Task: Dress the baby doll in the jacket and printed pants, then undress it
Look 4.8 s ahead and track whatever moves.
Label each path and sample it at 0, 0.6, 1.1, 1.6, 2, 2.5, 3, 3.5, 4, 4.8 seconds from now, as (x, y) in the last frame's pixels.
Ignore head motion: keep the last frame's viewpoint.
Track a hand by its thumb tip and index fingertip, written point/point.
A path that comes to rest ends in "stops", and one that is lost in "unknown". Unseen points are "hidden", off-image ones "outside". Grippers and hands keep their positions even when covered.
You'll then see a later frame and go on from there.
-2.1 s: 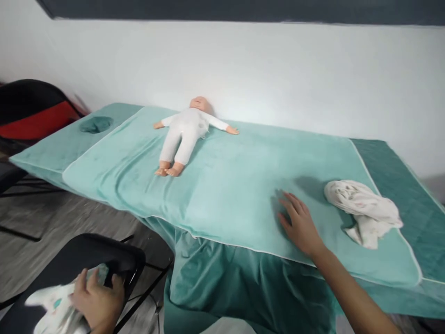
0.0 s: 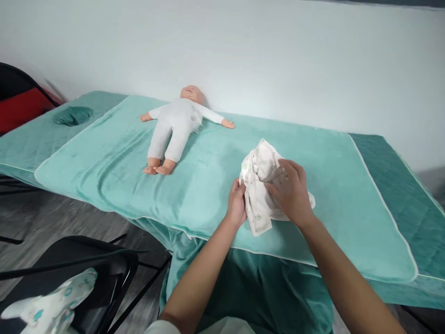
white printed baby jacket: (259, 190) (264, 193) (271, 193) (273, 194) (297, 202) (345, 222) (330, 204) (305, 195) (269, 190) (265, 166)
white printed baby pants: (285, 186) (323, 161) (348, 188) (365, 207) (369, 212) stops
left hand: (247, 183)/(247, 182) (246, 180)/(248, 179) (240, 176)/(252, 172) (239, 163)/(249, 167) (298, 171)/(293, 172) (314, 154)/(324, 149) (283, 143)/(299, 133) (242, 142)/(241, 143) (259, 175)/(260, 170) (254, 149)/(249, 139)
right hand: (267, 184)/(276, 163) (327, 159)/(321, 155) unknown

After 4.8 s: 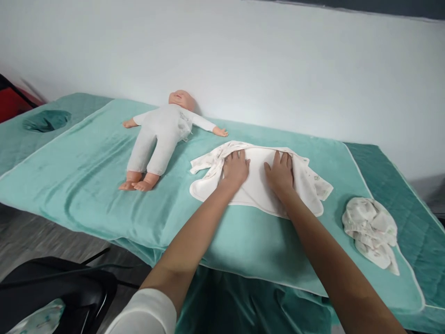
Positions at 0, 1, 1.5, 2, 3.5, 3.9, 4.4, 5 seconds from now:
left hand: (247, 160)/(242, 149) (228, 188)/(232, 179) (204, 161)/(200, 150) (207, 172)/(208, 166) (229, 195)/(229, 197) (209, 186)/(210, 175) (201, 182)/(201, 181) (214, 180)/(217, 183)
right hand: (267, 163)/(278, 152) (268, 192)/(272, 178) (247, 183)/(251, 169) (225, 199)/(231, 180) (287, 193)/(284, 179) (286, 206)/(284, 191) (229, 158)/(239, 148) (236, 156)/(238, 151)

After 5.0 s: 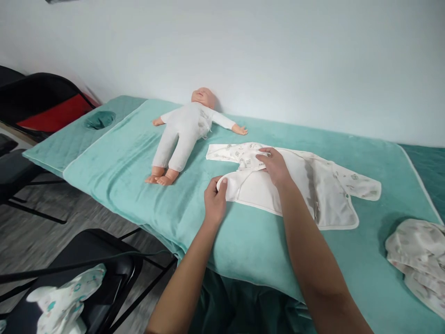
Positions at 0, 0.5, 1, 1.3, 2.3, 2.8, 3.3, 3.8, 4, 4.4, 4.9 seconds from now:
baby doll with white body: (187, 123) (187, 123) (187, 123) (187, 123) (185, 128) (260, 158) (282, 172) (289, 170) (298, 172) stops
white printed baby jacket: (289, 184) (287, 185) (286, 187) (286, 187) (286, 187) (286, 187) (286, 187) (234, 175) (244, 180) stops
left hand: (229, 181)/(233, 183) (213, 185)/(209, 178) (232, 193)/(240, 194) (221, 195)/(230, 194) (174, 129)/(183, 138) (244, 164)/(250, 160) (263, 164)/(265, 177) (255, 163)/(257, 161) (247, 159)/(246, 152) (235, 154)/(235, 151) (235, 153)/(234, 152)
right hand: (255, 156)/(258, 151) (254, 153)/(252, 148) (262, 199)/(270, 182) (264, 232)/(273, 207) unknown

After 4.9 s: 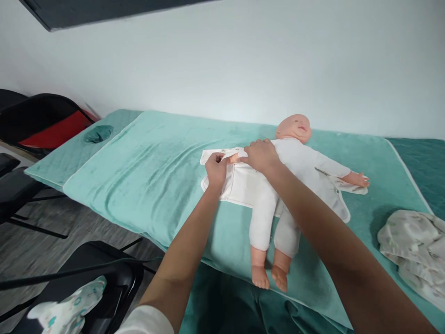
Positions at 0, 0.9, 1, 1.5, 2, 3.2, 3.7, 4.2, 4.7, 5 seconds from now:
baby doll with white body: (289, 172) (285, 174) (283, 174) (269, 170) (264, 173) (264, 167) (258, 167) (255, 166) (261, 173) (262, 179)
white printed baby jacket: (238, 182) (241, 181) (241, 181) (299, 199) (298, 198) hidden (297, 191) (294, 186) (289, 178) (271, 175)
left hand: (226, 157)/(226, 156) (233, 164)/(231, 163) (234, 162)/(232, 162) (246, 143)/(244, 146) (268, 152)/(268, 157) (313, 160)/(314, 159) (300, 154)/(309, 151) (298, 154)/(299, 154) (292, 147)/(298, 148) (257, 146)/(262, 142)
right hand: (238, 157)/(248, 155) (308, 154)/(315, 148) (312, 159)/(317, 157) (293, 162)/(300, 150) (287, 164)/(292, 152) unknown

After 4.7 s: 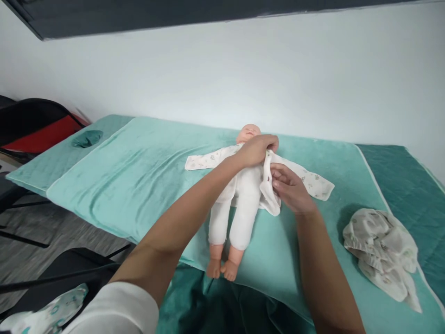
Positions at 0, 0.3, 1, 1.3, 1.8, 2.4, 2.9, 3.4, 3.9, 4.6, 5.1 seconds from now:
white printed baby jacket: (264, 181) (249, 179) (246, 173) (246, 175) (244, 176) (239, 176) (245, 176) (240, 175) (243, 176) (247, 167) (249, 166)
left hand: (266, 153)/(271, 154) (236, 152)/(241, 149) (214, 201)/(214, 198) (208, 200)/(207, 202) (208, 201)/(211, 195) (207, 204)/(211, 207) (201, 195)/(207, 201) (202, 193)/(206, 200) (213, 181)/(216, 178) (223, 158)/(231, 159) (193, 155)/(201, 148)
right hand: (271, 182)/(266, 168) (265, 184)/(258, 173) (266, 213)/(273, 203) (273, 215)/(277, 206) (269, 216)/(268, 199) (245, 214)/(238, 201) (249, 153)/(250, 156) (237, 180)/(241, 161) (275, 188)/(275, 186) (271, 167)/(266, 164) (305, 168)/(300, 164)

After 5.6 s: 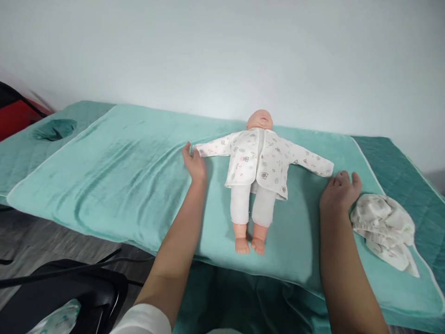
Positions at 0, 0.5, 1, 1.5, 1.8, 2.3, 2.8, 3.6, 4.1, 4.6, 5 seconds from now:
white printed baby jacket: (259, 159) (259, 159) (260, 158) (261, 162) (261, 163) (262, 164) (262, 161) (278, 166) (284, 167) (286, 171) (286, 171)
white printed baby pants: (385, 228) (385, 228) (385, 228) (385, 228) (388, 225) (389, 233) (389, 233) (389, 233) (392, 231) (376, 244) (290, 278)
left hand: (194, 149)/(192, 144) (212, 165)/(212, 156) (229, 189)/(229, 183) (228, 190)/(228, 192) (228, 190)/(226, 196) (234, 186)/(236, 181) (219, 174)/(219, 178) (208, 170)/(206, 167) (228, 179)/(227, 168) (218, 195)/(223, 185) (266, 285)/(262, 234)
right hand: (338, 176)/(344, 168) (307, 210)/(315, 196) (286, 196)/(288, 183) (292, 203)/(295, 192) (360, 232)/(368, 216) (316, 225)/(317, 206) (274, 186)/(274, 179) (311, 196)/(320, 191) (356, 235)/(359, 219) (343, 226)/(341, 221) (292, 248)/(282, 199)

